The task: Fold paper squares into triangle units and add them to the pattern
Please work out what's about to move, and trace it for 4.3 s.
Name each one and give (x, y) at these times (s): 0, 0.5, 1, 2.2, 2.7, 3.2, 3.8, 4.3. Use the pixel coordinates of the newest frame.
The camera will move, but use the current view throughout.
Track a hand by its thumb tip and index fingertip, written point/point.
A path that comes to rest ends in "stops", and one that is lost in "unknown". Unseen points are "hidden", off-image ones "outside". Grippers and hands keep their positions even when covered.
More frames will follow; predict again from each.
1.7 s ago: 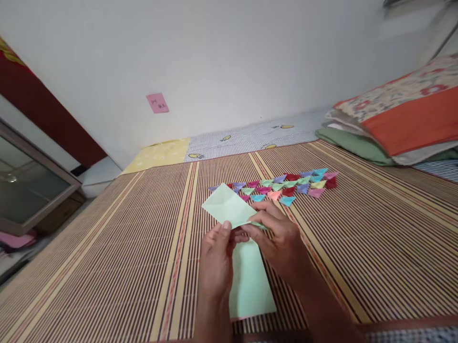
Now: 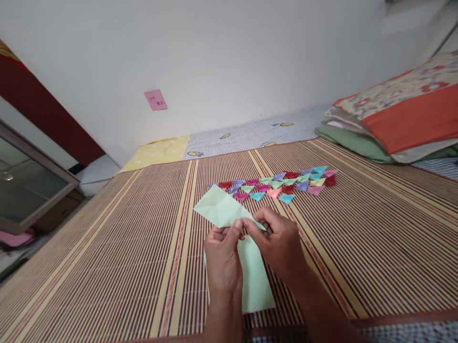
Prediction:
light green origami paper: (223, 208) (241, 210) (246, 207) (229, 204) (272, 232) (245, 223) (237, 210) (241, 210)
left hand: (243, 219)/(236, 221) (252, 223)/(248, 232) (247, 220)/(248, 227) (231, 216)/(230, 227) (247, 221)/(248, 227) (236, 218)/(236, 231) (234, 217)/(244, 226) (245, 220)/(251, 223)
right hand: (247, 218)/(257, 231) (254, 218)/(254, 219) (253, 216)/(254, 223) (251, 226)/(260, 239) (260, 224)/(263, 227) (259, 224)/(250, 222) (252, 216)/(258, 226) (256, 213)/(264, 225)

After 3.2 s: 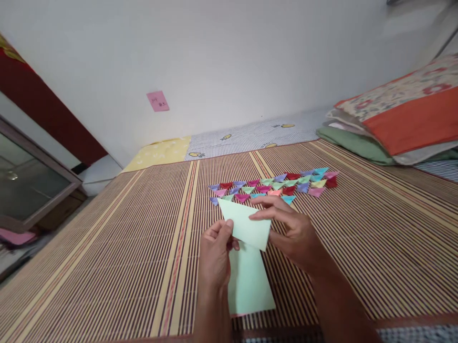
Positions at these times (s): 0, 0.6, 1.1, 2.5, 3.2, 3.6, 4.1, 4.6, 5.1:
light green origami paper: (245, 224) (238, 210) (242, 211) (243, 213) (250, 213) (252, 209) (257, 210) (253, 233) (244, 221)
left hand: (237, 218)/(237, 231) (235, 217)/(244, 227) (245, 221)/(252, 224) (244, 220)/(251, 225) (256, 225)/(256, 228) (251, 223)/(258, 235) (250, 223)/(255, 239) (265, 241)/(265, 255) (254, 226)/(256, 235)
right hand: (259, 225)/(250, 223) (253, 217)/(258, 227) (256, 214)/(264, 226) (257, 215)/(264, 212) (256, 216)/(263, 230) (259, 211)/(263, 225) (263, 212)/(270, 225) (259, 231)/(265, 241) (249, 227)/(252, 232)

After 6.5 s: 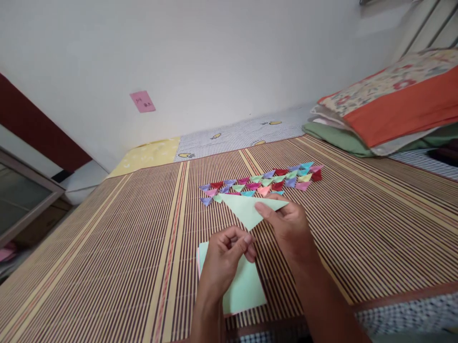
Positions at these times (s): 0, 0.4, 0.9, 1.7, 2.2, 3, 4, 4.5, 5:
light green origami paper: (249, 209) (236, 224) (240, 234) (237, 234) (239, 240) (233, 228) (236, 227) (236, 219) (231, 235)
left hand: (254, 232)/(253, 241) (242, 227)/(238, 225) (246, 233)/(244, 242) (247, 232)/(245, 234) (241, 232)/(238, 235) (231, 222)/(233, 223) (229, 221)/(233, 219) (228, 214)/(237, 215) (225, 221)/(226, 221)
right hand: (255, 204)/(258, 211) (242, 218)/(252, 226) (248, 225)/(244, 227) (242, 226)/(246, 235) (242, 227)/(248, 238) (239, 215)/(242, 228) (238, 223)/(238, 222) (244, 215)/(243, 226) (231, 220)/(223, 218)

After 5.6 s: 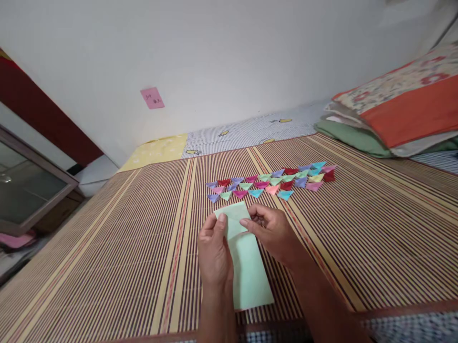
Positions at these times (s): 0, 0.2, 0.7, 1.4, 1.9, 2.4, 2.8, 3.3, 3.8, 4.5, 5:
light green origami paper: (233, 220) (233, 219) (238, 218) (245, 225) (247, 226) (250, 228) (253, 230) (254, 231) (257, 235) (252, 227) (253, 228)
left hand: (227, 212)/(226, 213) (222, 213)/(221, 216) (234, 216)/(229, 217) (241, 218)/(233, 211) (236, 220)/(237, 218) (238, 218)/(234, 220) (240, 220)/(236, 225) (241, 221)/(238, 227) (243, 224)/(240, 230) (246, 220)/(239, 224) (248, 220)/(242, 222)
right hand: (241, 221)/(249, 226) (240, 223)/(246, 228) (243, 222)/(248, 231) (248, 213)/(248, 216) (250, 211)/(249, 214) (251, 210)/(251, 213) (249, 210)/(250, 214) (248, 211)/(250, 215) (250, 214)/(251, 221) (256, 210)/(252, 217) (255, 210)/(255, 216)

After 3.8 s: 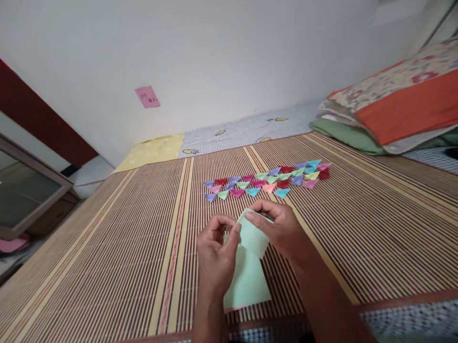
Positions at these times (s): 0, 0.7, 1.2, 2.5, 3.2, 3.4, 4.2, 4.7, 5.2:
light green origami paper: (253, 233) (248, 225) (249, 227) (247, 243) (244, 239) (243, 238) (241, 238) (224, 231) (223, 232)
left hand: (240, 223)/(236, 228) (242, 218)/(236, 222) (244, 218)/(238, 220) (251, 235)/(254, 235) (248, 231)/(244, 240) (247, 230)/(244, 237) (240, 231)/(244, 227) (220, 218)/(227, 220) (220, 217)/(227, 221)
right hand: (246, 212)/(247, 219) (252, 209)/(248, 215) (251, 208)/(251, 214) (238, 228)/(238, 228) (245, 212)/(251, 225) (241, 216)/(249, 228) (240, 222)/(251, 232) (236, 234)/(229, 231) (232, 238)/(225, 237)

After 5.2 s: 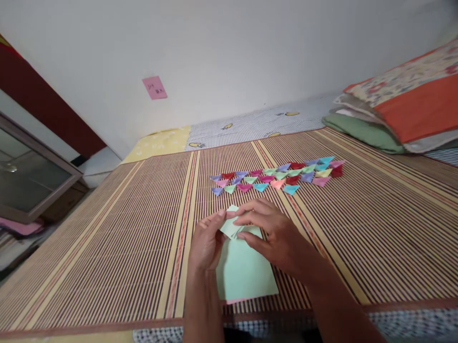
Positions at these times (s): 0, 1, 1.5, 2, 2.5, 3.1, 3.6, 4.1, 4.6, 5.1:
light green origami paper: (233, 225) (235, 227) (239, 227) (242, 232) (243, 232) (245, 234) (246, 232) stops
left hand: (229, 210)/(235, 214) (230, 209)/(238, 215) (241, 220)/(240, 225) (241, 221)/(240, 232) (245, 221)/(243, 232) (252, 229)/(247, 235) (252, 230)/(247, 239) (249, 225)/(239, 232) (250, 224)/(236, 229) (246, 218)/(235, 227)
right hand: (241, 231)/(235, 230) (244, 223)/(236, 226) (245, 217)/(247, 226) (247, 217)/(251, 219) (248, 217)/(253, 220) (249, 217)/(252, 216) (248, 217)/(253, 223) (249, 214)/(255, 223) (250, 213)/(258, 223) (250, 212)/(258, 220)

